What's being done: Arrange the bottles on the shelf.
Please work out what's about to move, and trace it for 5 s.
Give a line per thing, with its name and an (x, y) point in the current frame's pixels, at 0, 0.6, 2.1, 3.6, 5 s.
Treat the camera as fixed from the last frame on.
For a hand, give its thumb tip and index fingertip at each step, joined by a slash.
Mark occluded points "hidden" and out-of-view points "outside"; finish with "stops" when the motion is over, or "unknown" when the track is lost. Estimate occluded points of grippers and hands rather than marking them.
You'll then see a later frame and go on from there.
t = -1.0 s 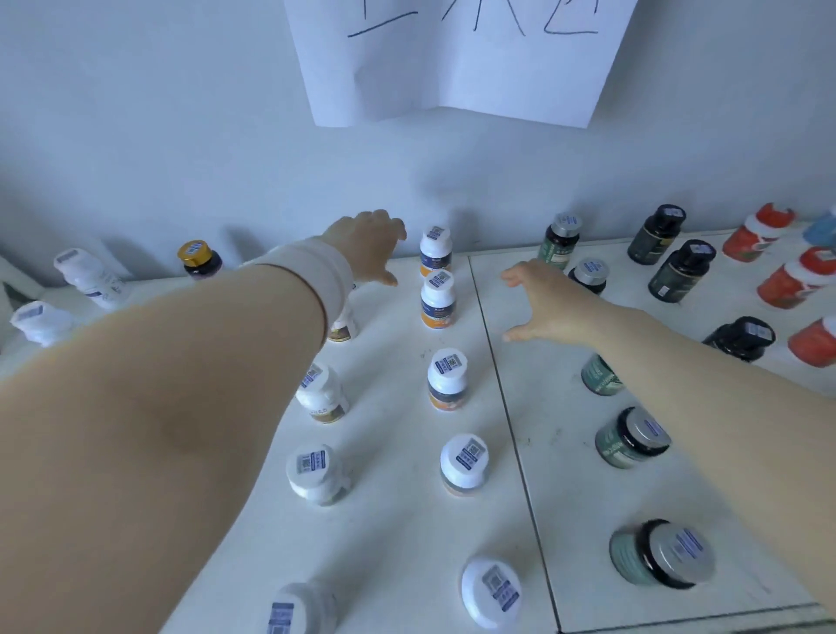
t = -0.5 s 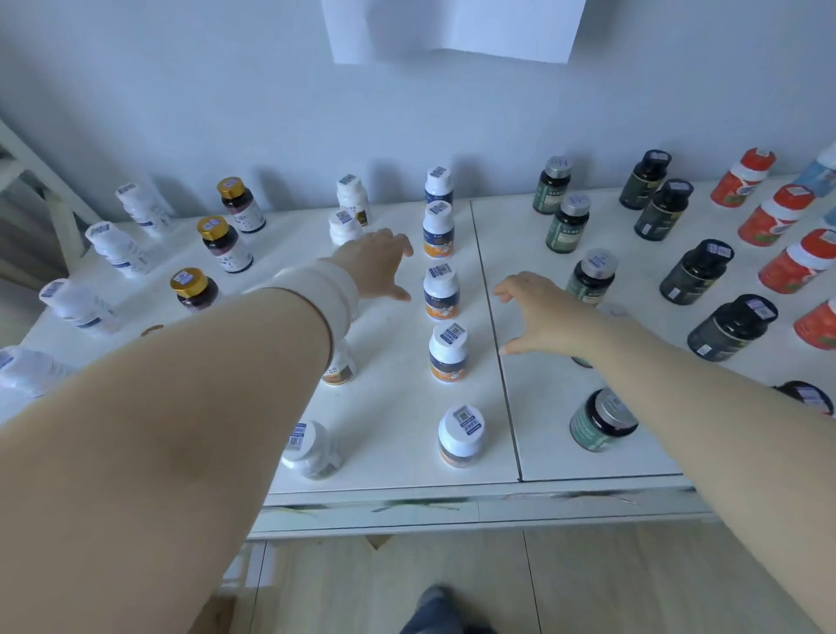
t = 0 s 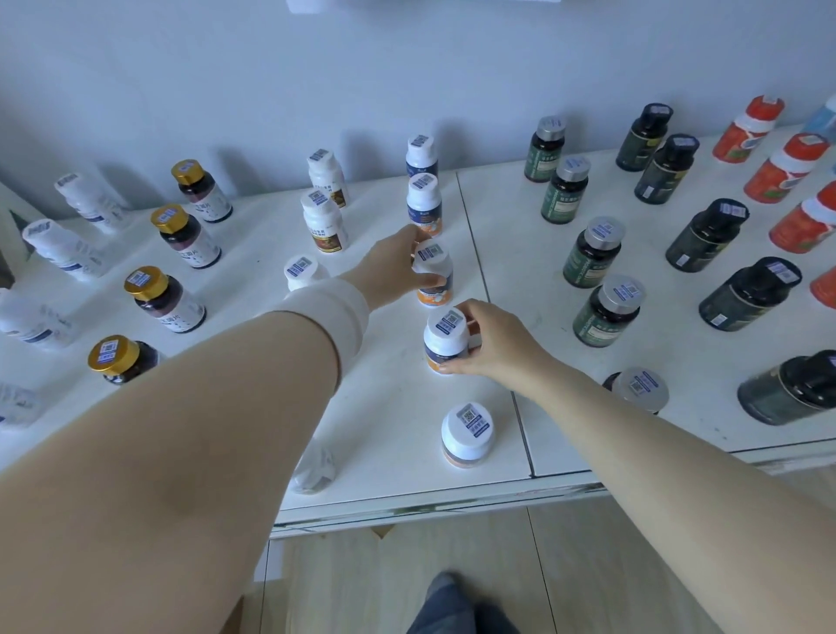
white bottle with blue and orange label: (432, 272) (434, 274) (429, 272) hidden (461, 255)
left hand: (440, 280)/(427, 244) (444, 273)/(430, 245) (439, 276)/(428, 245) (616, 215)/(602, 170) (587, 258)/(579, 228)
right hand: (434, 366)/(442, 320) (433, 363)/(442, 322) (432, 362)/(445, 322) (773, 233)/(756, 176) (594, 334)/(588, 286)

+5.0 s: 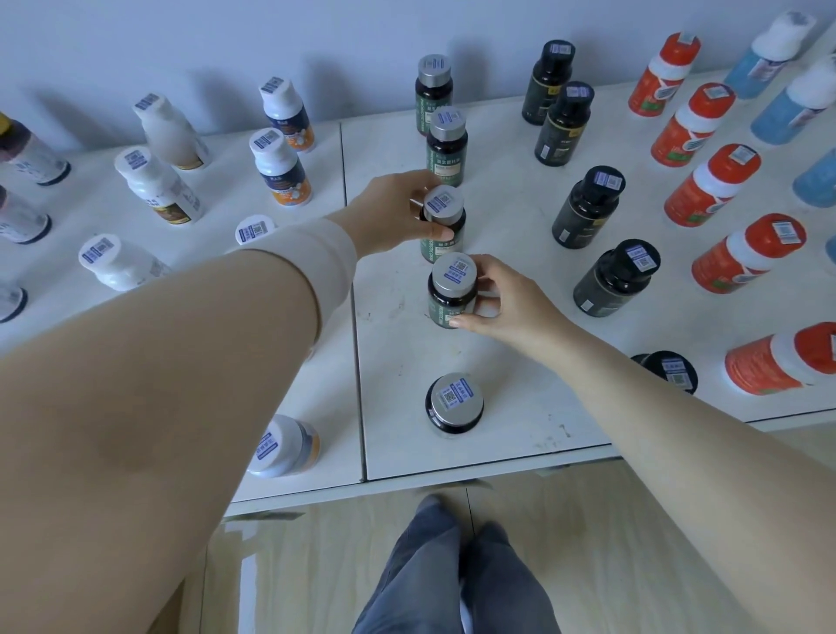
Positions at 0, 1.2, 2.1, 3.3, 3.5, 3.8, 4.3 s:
green bottle with silver cap: (434, 91) (434, 91) (435, 93) (409, 92) (420, 85) stops
green bottle with silver cap: (447, 145) (447, 145) (447, 145) (425, 149) (424, 149) (424, 149) hidden
left hand: (449, 237)/(446, 200) (445, 221)/(425, 167) (433, 96)/(411, 65) (423, 96)/(400, 72) (434, 81)/(403, 39) (502, 42)/outside (557, 115)/(545, 53)
right hand: (450, 323)/(452, 268) (481, 297)/(487, 233) (450, 182)/(462, 126) (409, 186)/(428, 146) (435, 169)/(460, 118) (547, 126)/(561, 74) (683, 146)/(689, 79)

